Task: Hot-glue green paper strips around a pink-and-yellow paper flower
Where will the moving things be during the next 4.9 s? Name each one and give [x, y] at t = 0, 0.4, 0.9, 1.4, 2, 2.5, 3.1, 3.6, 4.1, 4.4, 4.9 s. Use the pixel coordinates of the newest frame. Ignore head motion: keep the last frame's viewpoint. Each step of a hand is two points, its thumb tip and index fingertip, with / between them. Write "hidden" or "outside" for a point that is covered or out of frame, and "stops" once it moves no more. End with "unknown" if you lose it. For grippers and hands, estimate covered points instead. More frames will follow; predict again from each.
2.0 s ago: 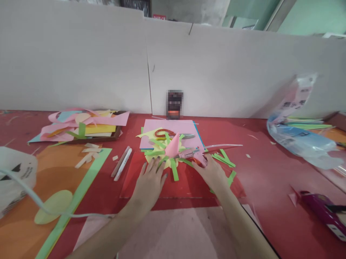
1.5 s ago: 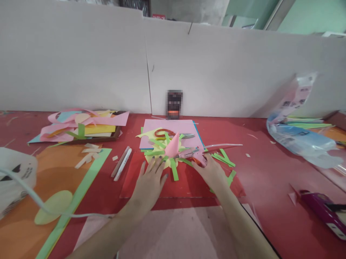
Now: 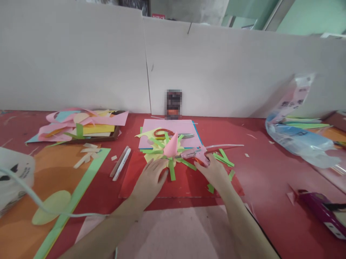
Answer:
pink hot glue gun: [196, 153] [194, 155] [193, 154] [193, 153] [193, 155] [193, 156] [193, 157] [193, 158] [202, 149] stops
short green paper strip: hidden hidden hidden hidden hidden [177, 179] [179, 182] [182, 178] [181, 172] hidden hidden
left hand: [165, 172]/[170, 161] [172, 180]/[176, 169] [171, 180]/[176, 173] [172, 180]/[176, 174] [173, 180]/[177, 175] [176, 183]/[181, 176] [176, 186]/[182, 183] [176, 188]/[184, 185] [174, 187]/[187, 186] [169, 178]/[181, 174] [169, 172]/[171, 162]
right hand: [198, 162]/[203, 157] [195, 162]/[201, 157] [194, 162]/[200, 156] [195, 162]/[199, 156] [196, 164]/[199, 157] [194, 165]/[200, 159] [194, 166]/[200, 159] [195, 168]/[200, 160] [201, 158]/[207, 159] stops

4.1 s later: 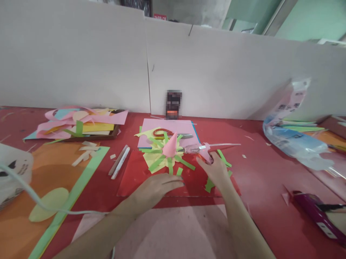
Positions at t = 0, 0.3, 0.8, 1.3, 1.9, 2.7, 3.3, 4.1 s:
left hand: [172, 187]/[185, 185] [167, 177]/[179, 173] [167, 172]/[170, 161] [171, 176]/[172, 166] [169, 176]/[171, 168] [169, 176]/[171, 162] stops

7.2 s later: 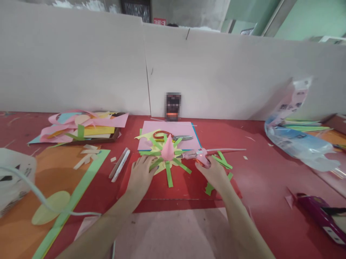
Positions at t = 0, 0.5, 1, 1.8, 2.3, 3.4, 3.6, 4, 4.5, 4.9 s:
pink hot glue gun: [198, 154] [197, 155] [197, 155] [197, 155] [196, 155] [189, 158] [189, 158] [189, 158] [190, 160] [191, 161]
left hand: [156, 166]/[157, 160] [155, 166]/[157, 160] [154, 165]/[158, 160] [168, 171]/[166, 161] [166, 171]/[170, 171] [165, 173]/[170, 174] [165, 174]/[170, 175] [165, 174]/[170, 175] [165, 173]/[170, 175] [166, 173]/[170, 171]
right hand: [198, 163]/[202, 160] [197, 164]/[201, 161] [197, 164]/[201, 162] [197, 164]/[201, 161] [197, 163]/[201, 161] [192, 166]/[196, 161] [192, 166]/[196, 160] [192, 167]/[196, 160] [193, 170]/[196, 162] [193, 170]/[197, 163]

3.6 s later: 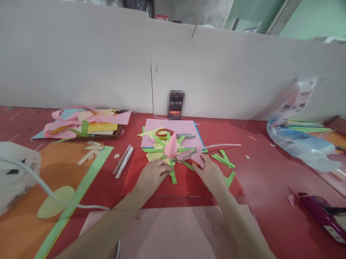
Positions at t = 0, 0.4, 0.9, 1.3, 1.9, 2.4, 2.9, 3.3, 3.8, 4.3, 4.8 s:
pink hot glue gun: [192, 155] [193, 156] [193, 158] [194, 159] [202, 151] stops
left hand: [169, 170]/[174, 172] [169, 171]/[174, 172] [168, 170]/[174, 172] [170, 170]/[173, 168] [172, 170]/[172, 164] [171, 172]/[172, 165] [172, 173]/[171, 168] [170, 173]/[171, 163] stops

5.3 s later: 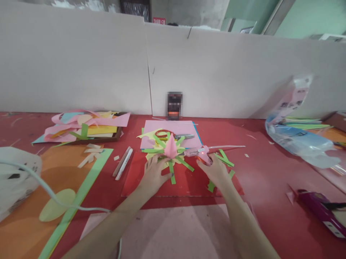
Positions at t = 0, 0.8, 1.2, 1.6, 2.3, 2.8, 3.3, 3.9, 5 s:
pink hot glue gun: [200, 152] [208, 146] [209, 146] [209, 146] [206, 147] [201, 150] [198, 152] [195, 155] [194, 156]
left hand: [170, 174]/[171, 159] [167, 143]/[168, 139] [173, 135]/[173, 136] [173, 132]/[174, 131] [168, 149]/[166, 142] [166, 166]/[169, 161] [161, 163]/[167, 161] [171, 170]/[171, 162] [170, 171]/[171, 167]
right hand: [200, 160]/[205, 158] [206, 155]/[212, 158] [207, 154]/[212, 158] [207, 154]/[214, 159] [204, 156]/[210, 157] [201, 158]/[205, 158] [198, 161]/[203, 156] [197, 164]/[201, 159] [196, 165]/[200, 159]

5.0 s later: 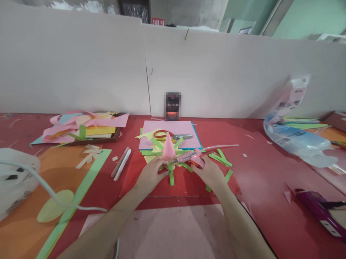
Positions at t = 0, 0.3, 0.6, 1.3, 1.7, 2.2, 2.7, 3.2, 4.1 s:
left hand: [168, 171]/[169, 167] [168, 171]/[168, 172] stops
right hand: [194, 165]/[198, 160] [193, 165]/[197, 160] [193, 165]/[197, 160] [194, 165]/[197, 159] [194, 166]/[197, 160] [195, 166]/[198, 159] [195, 166]/[198, 159] [195, 167]/[197, 159] [194, 171]/[197, 167]

